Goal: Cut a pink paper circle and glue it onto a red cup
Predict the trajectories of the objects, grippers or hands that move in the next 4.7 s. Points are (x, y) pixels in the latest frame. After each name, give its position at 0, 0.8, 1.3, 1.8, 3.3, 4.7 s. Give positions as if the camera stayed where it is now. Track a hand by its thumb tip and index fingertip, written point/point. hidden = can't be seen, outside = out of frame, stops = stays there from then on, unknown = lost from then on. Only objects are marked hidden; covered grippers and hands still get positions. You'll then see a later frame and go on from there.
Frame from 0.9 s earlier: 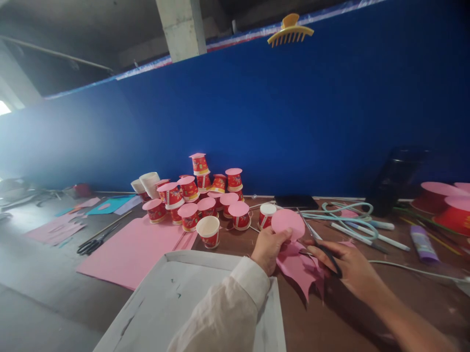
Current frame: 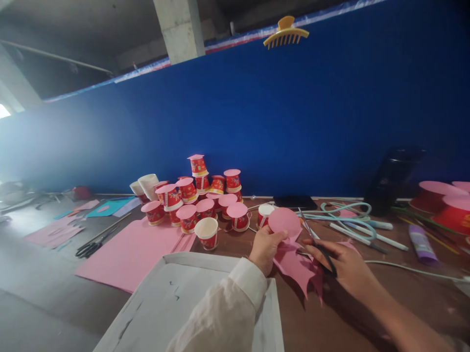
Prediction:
left hand: (294, 231)/(286, 229) (288, 228)/(277, 231) (283, 231)/(277, 229) (284, 227)/(279, 226) (282, 225)/(275, 226) (280, 219)/(272, 222)

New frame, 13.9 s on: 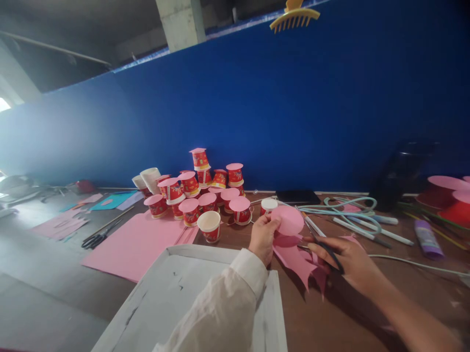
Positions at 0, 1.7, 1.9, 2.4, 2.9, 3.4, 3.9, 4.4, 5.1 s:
pink paper circle: (287, 220) (286, 219) (285, 219) (321, 246) (385, 350) (343, 287) (316, 241) (280, 210) (283, 213)
pink paper offcut sheet: (297, 260) (297, 259) (296, 260) (312, 272) (295, 246) (295, 246) (307, 261) (289, 257) (286, 260)
black-handled scissors: (320, 247) (320, 247) (332, 248) (357, 241) (356, 241) (357, 243) (355, 239) (317, 252) (307, 252)
left hand: (285, 215)/(278, 219) (284, 213)/(276, 217) (284, 215)/(276, 218) (319, 235)/(306, 235) (407, 347)/(363, 323) (348, 275)/(330, 272) (317, 237)/(301, 241) (281, 211)/(270, 218) (284, 214)/(275, 223)
right hand: (308, 245)/(301, 243) (308, 245)/(303, 244) (326, 237)/(331, 234) (350, 245)/(355, 245) (362, 247)/(363, 244) (357, 246)/(360, 246) (349, 234)/(348, 227) (309, 251)/(303, 246) (297, 256)/(291, 248)

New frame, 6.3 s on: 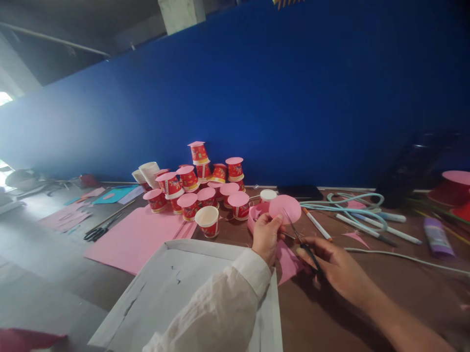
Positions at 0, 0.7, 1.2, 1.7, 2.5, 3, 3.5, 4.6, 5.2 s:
pink paper circle: (285, 209) (284, 211) (284, 210) (284, 212) (330, 259) (321, 258) stops
pink paper offcut sheet: (285, 258) (286, 261) (286, 261) (287, 261) (257, 233) stops
black-handled scissors: (303, 246) (305, 248) (306, 249) (344, 245) (346, 239) (338, 236) stops
purple and white glue stick: (438, 238) (438, 238) (438, 238) (438, 238) (438, 238) (425, 227) hidden hidden (369, 231)
purple glue cap: hidden hidden hidden hidden hidden hidden hidden (306, 242) (292, 220)
left hand: (286, 209)/(276, 220) (285, 211)/(277, 220) (286, 210)/(276, 221) (287, 212)/(277, 222) (322, 259)/(316, 254) (314, 262)/(311, 249) (310, 248)/(297, 235) (306, 246)/(304, 242) (296, 233)/(288, 218)
right hand: (295, 247)/(290, 246) (293, 252)/(291, 245) (295, 256)/(292, 245) (336, 243)/(332, 239) (358, 226)/(352, 216) (410, 228)/(439, 232) unknown

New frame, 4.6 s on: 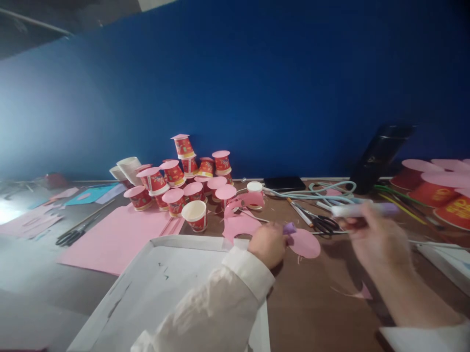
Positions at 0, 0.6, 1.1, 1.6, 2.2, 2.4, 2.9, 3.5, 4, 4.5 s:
purple and white glue stick: hidden (344, 215) (338, 235) (338, 233) (337, 232) (335, 231) (329, 229) (315, 233) (315, 235) (327, 229)
purple glue cap: (289, 229) (277, 209) (268, 205) stops
left hand: (290, 233)/(289, 230) (281, 222)/(274, 208) (301, 257)/(300, 245) (299, 240)/(292, 241) (314, 265)/(301, 251) (319, 259)/(306, 243) (304, 238)/(304, 239) (299, 232)/(300, 242) stops

